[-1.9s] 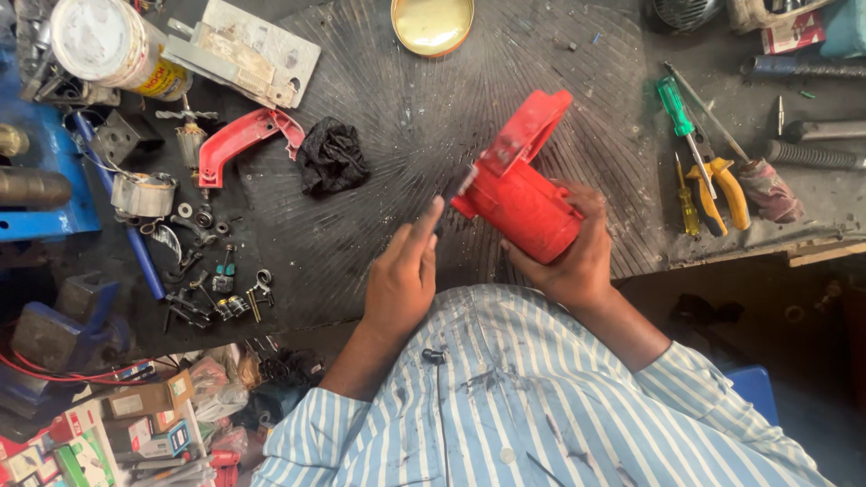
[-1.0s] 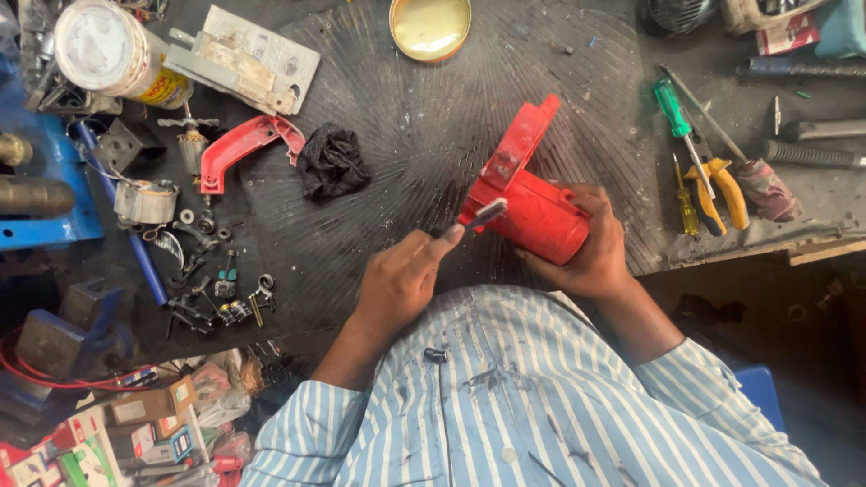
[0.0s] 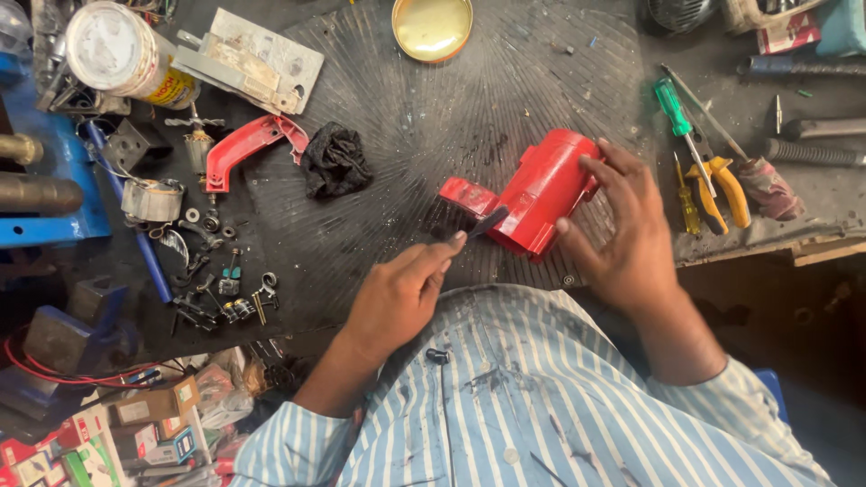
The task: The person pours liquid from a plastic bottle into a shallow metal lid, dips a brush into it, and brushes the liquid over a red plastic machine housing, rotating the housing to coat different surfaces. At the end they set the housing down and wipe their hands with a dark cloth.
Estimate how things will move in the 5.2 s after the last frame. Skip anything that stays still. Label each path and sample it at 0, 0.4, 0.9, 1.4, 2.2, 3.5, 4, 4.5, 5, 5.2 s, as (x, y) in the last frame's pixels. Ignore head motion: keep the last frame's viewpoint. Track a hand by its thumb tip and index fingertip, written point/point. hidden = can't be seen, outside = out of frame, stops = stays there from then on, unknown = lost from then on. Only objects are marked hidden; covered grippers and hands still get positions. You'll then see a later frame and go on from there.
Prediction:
red plastic machine housing: (539, 195) (538, 203) (529, 245) (532, 253) (545, 274) (523, 287) (523, 286) (535, 286) stops
blue toothbrush: (474, 230) (481, 233) (459, 267) (466, 273) (480, 282) (446, 255) (453, 271) (466, 279) (465, 277) (472, 278)
left hand: (442, 266)/(459, 233) (449, 272)/(465, 237) (437, 298)/(449, 267) (428, 301)/(442, 263) (442, 311)/(467, 281) (413, 301)/(440, 266) (413, 305)/(441, 272) (429, 307)/(455, 275) (424, 302)/(452, 269) (418, 299)/(451, 268)
right hand: (552, 235)/(593, 153) (520, 243)/(576, 125) (508, 306)/(546, 186) (509, 307)/(562, 204) (510, 308)/(590, 231) (490, 324)/(559, 261) (486, 322)/(557, 264) (496, 322)/(578, 265) (496, 321)/(575, 266) (492, 323)/(572, 270)

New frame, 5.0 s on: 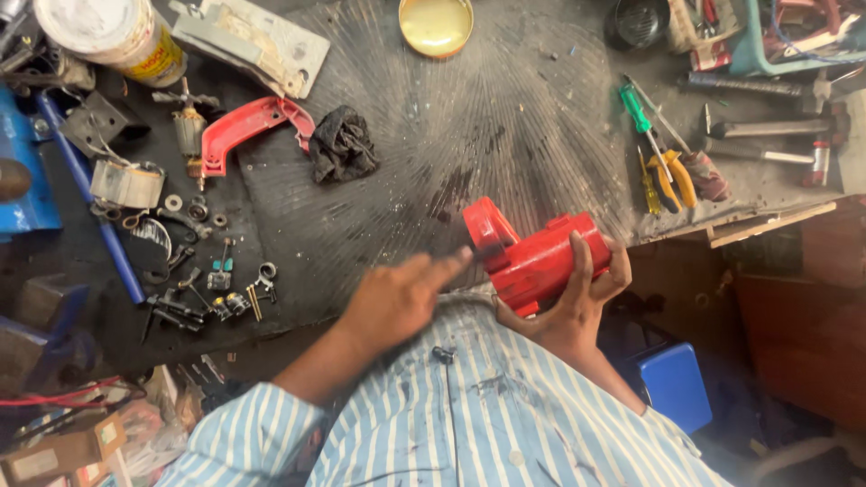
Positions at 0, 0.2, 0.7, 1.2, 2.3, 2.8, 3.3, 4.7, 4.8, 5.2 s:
red plastic machine housing: (539, 260) (541, 261) (547, 262) (541, 266) (579, 257) (581, 242) (533, 237) (520, 244) stops
blue toothbrush: (476, 254) (482, 256) (490, 269) (466, 257) (494, 269) (491, 220) (486, 213) (461, 201) (459, 204) (430, 196)
left hand: (434, 282)/(465, 247) (428, 281)/(463, 247) (438, 290)/(473, 259) (425, 286)/(461, 256) (455, 283)/(485, 259) (465, 252)/(490, 227) (464, 232)/(473, 210) (445, 192)/(442, 191) (444, 192)/(440, 192) (418, 187)/(412, 186)
right hand: (500, 298)/(581, 234) (496, 300)/(580, 237) (500, 303)/(587, 241) (499, 312)/(575, 248) (535, 304)/(614, 231) (545, 281)/(623, 215) (562, 256)/(573, 209) (523, 266)/(555, 208) stops

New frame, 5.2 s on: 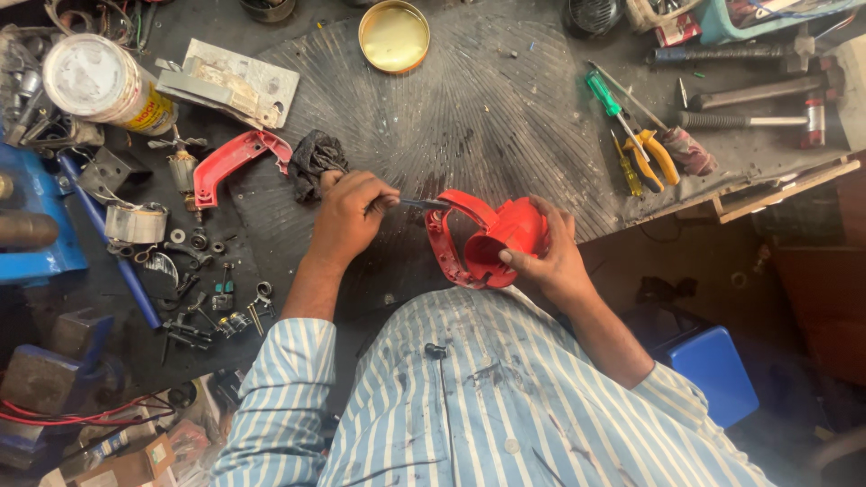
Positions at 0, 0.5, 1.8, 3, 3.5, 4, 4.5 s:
red plastic machine housing: (495, 239) (496, 240) (496, 239) (526, 165) stops
blue toothbrush: (409, 203) (409, 184) (436, 202) hidden (347, 208) stops
dark cloth rag: (317, 161) (317, 161) (317, 161) (350, 184) (456, 252) (477, 265) (579, 330)
left hand: (394, 196)/(389, 196) (403, 180)/(395, 182) (417, 186)/(406, 190) (337, 202)/(328, 189) (437, 266)/(446, 237) (484, 279)/(475, 243) (517, 311)/(536, 304)
right hand: (503, 259)/(533, 200) (505, 259)/(533, 200) (505, 260)/(536, 202) (565, 225)/(534, 227) (493, 250)/(479, 236) (499, 267)/(498, 255) (616, 285)/(609, 273)

